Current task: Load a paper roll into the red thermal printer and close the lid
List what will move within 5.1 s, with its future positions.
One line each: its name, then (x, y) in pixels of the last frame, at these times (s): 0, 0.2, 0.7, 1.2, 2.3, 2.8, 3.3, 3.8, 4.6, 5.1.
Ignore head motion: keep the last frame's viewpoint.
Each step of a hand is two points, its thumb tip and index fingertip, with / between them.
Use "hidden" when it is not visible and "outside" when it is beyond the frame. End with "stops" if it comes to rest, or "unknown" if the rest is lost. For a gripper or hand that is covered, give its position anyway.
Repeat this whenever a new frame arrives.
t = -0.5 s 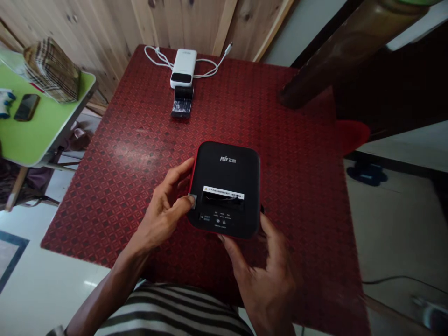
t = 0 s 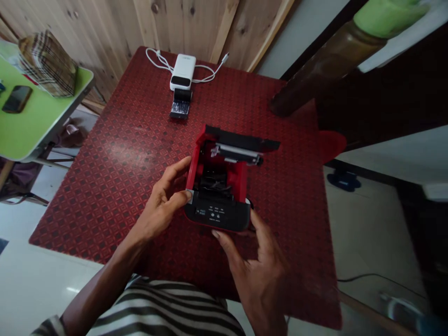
black paper roll with thin white end: (214, 181) (214, 181) (209, 176) (290, 173) (255, 170) (253, 166) stops
black paper roll with thick white end: (249, 204) (249, 204) (249, 204) (249, 204) (249, 204) (250, 206) (284, 205) (212, 176) (212, 176) (217, 183)
left hand: (193, 194)/(194, 158) (192, 193)/(192, 159) (192, 192)/(192, 159) (193, 191)/(192, 160) (194, 190)/(193, 159) (193, 189)/(194, 160) (193, 189)/(194, 160) (193, 190)/(192, 162) (193, 190)/(193, 162) (208, 145)/(208, 115)
right hand: (221, 229)/(244, 207) (254, 216)/(257, 197) (215, 175)/(205, 178) (272, 177)/(281, 165) (242, 175)/(246, 169) (251, 205)/(244, 196) (265, 210)/(265, 196) (219, 179)/(210, 178) (218, 187)/(204, 195) (229, 195)/(220, 205)

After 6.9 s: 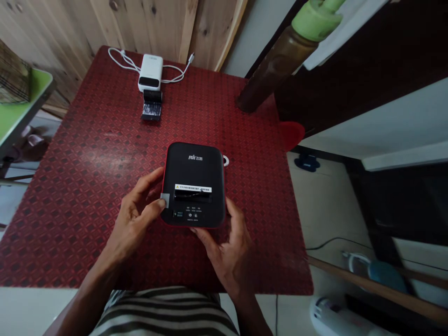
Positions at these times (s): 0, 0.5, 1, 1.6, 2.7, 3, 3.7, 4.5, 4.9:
red and black thermal printer: (194, 185) (194, 185) (194, 175) stops
black paper roll with thin white end: (225, 161) (225, 161) (225, 161) (225, 161) (225, 161) (225, 161) (235, 163) (213, 176) (192, 175)
black paper roll with thick white end: hidden hidden (189, 181) (185, 175) (227, 207) stops
right hand: (195, 222)/(220, 196) (194, 219)/(218, 196) (204, 224)/(226, 194) (193, 175)/(183, 174) (219, 210)/(218, 200) (230, 220)/(225, 195) (222, 163)/(224, 159) (201, 192)/(211, 175) (199, 180)/(186, 168)

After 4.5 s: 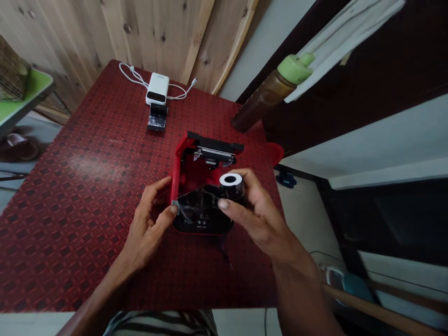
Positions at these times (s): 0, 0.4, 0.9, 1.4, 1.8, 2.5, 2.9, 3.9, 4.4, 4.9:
red and black thermal printer: (203, 185) (203, 185) (202, 185) (202, 186) (203, 185) (211, 190) (203, 189) (203, 192) (203, 193) (204, 185)
black paper roll with thin white end: (230, 186) (202, 184) (195, 181) (194, 178) (197, 181) hidden hidden hidden hidden (199, 190)
left hand: (176, 202)/(173, 180) (175, 203)/(173, 180) (177, 202)/(173, 179) (176, 203)/(172, 180) (176, 202)/(173, 180) (193, 152)/(190, 162) (186, 188)/(179, 169) (180, 201)/(177, 174) stops
right hand: (215, 201)/(222, 185) (205, 190)/(194, 178) (204, 185)/(191, 181) (198, 181)/(186, 177) (202, 194)/(189, 201) (216, 213)/(202, 209) (214, 210)/(204, 207) (221, 228)/(235, 204) (214, 230)/(237, 202) (221, 224)/(235, 202)

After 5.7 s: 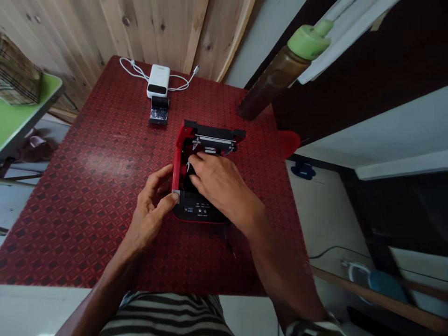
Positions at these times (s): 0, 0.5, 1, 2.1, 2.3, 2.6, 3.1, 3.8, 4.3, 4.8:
black paper roll with thin white end: (194, 168) (255, 170) (233, 167) stops
black paper roll with thick white end: (235, 210) (235, 210) (235, 210) (247, 203) (255, 187) (205, 176) (194, 173) (200, 175) hidden hidden
right hand: (196, 171)/(186, 169) (242, 171)/(249, 162) (220, 165)/(231, 164) (240, 209)/(236, 198) (244, 195)/(246, 182) (214, 178)/(204, 174) (198, 173)/(191, 177) (202, 188)/(194, 195) (217, 194)/(206, 203) (220, 201)/(212, 204)

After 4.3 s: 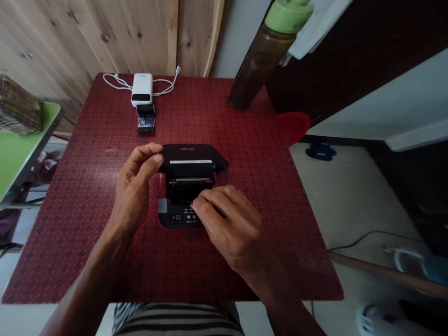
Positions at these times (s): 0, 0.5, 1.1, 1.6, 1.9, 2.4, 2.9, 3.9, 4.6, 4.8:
black paper roll with thick white end: hidden hidden hidden hidden hidden (187, 181) (181, 178) hidden (229, 206) (229, 206)
left hand: (163, 153)/(161, 151) (167, 180)/(160, 160) (172, 183)/(167, 165) (165, 201)/(161, 178) (164, 199)/(161, 178) (166, 199)/(162, 176) (165, 204)/(162, 179) (157, 208)/(160, 180) (163, 202)/(162, 177) (167, 202)/(162, 177)
right hand: (200, 199)/(192, 210) (206, 206)/(197, 210) (200, 208)/(194, 212) (201, 234)/(222, 200) (202, 223)/(214, 203) (201, 225)/(213, 203) (186, 179)/(176, 182) unknown

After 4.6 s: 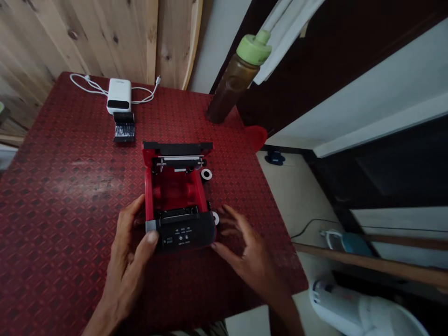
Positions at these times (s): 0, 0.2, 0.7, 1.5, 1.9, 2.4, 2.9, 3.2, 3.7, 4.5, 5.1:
red and black thermal printer: (178, 198) (176, 198) (179, 198) (176, 197) (176, 197) (176, 196) (174, 198) (174, 206) (177, 202) (178, 205) (178, 213)
black paper roll with thin white end: (206, 175) (206, 175) (217, 176) (173, 196) (169, 195) (170, 195) (168, 200) (171, 209) hidden hidden hidden
left hand: (151, 226)/(146, 195) (154, 225)/(146, 195) (155, 229)/(145, 196) (154, 229)/(147, 198) (154, 229)/(147, 198) (155, 227)/(147, 198) (141, 205)/(131, 171) (141, 163)/(150, 160) (157, 207)/(148, 181) (154, 219)/(148, 189) (152, 227)/(148, 195)
right hand: (217, 237)/(220, 207) (230, 201)/(227, 189) (208, 180)/(212, 175) (185, 198)/(174, 200) (180, 192)/(171, 193) (183, 190)/(161, 188) (186, 207)/(173, 214) (192, 222)/(175, 224) (187, 227)/(174, 229) (194, 249)/(216, 207) (188, 257)/(215, 219)

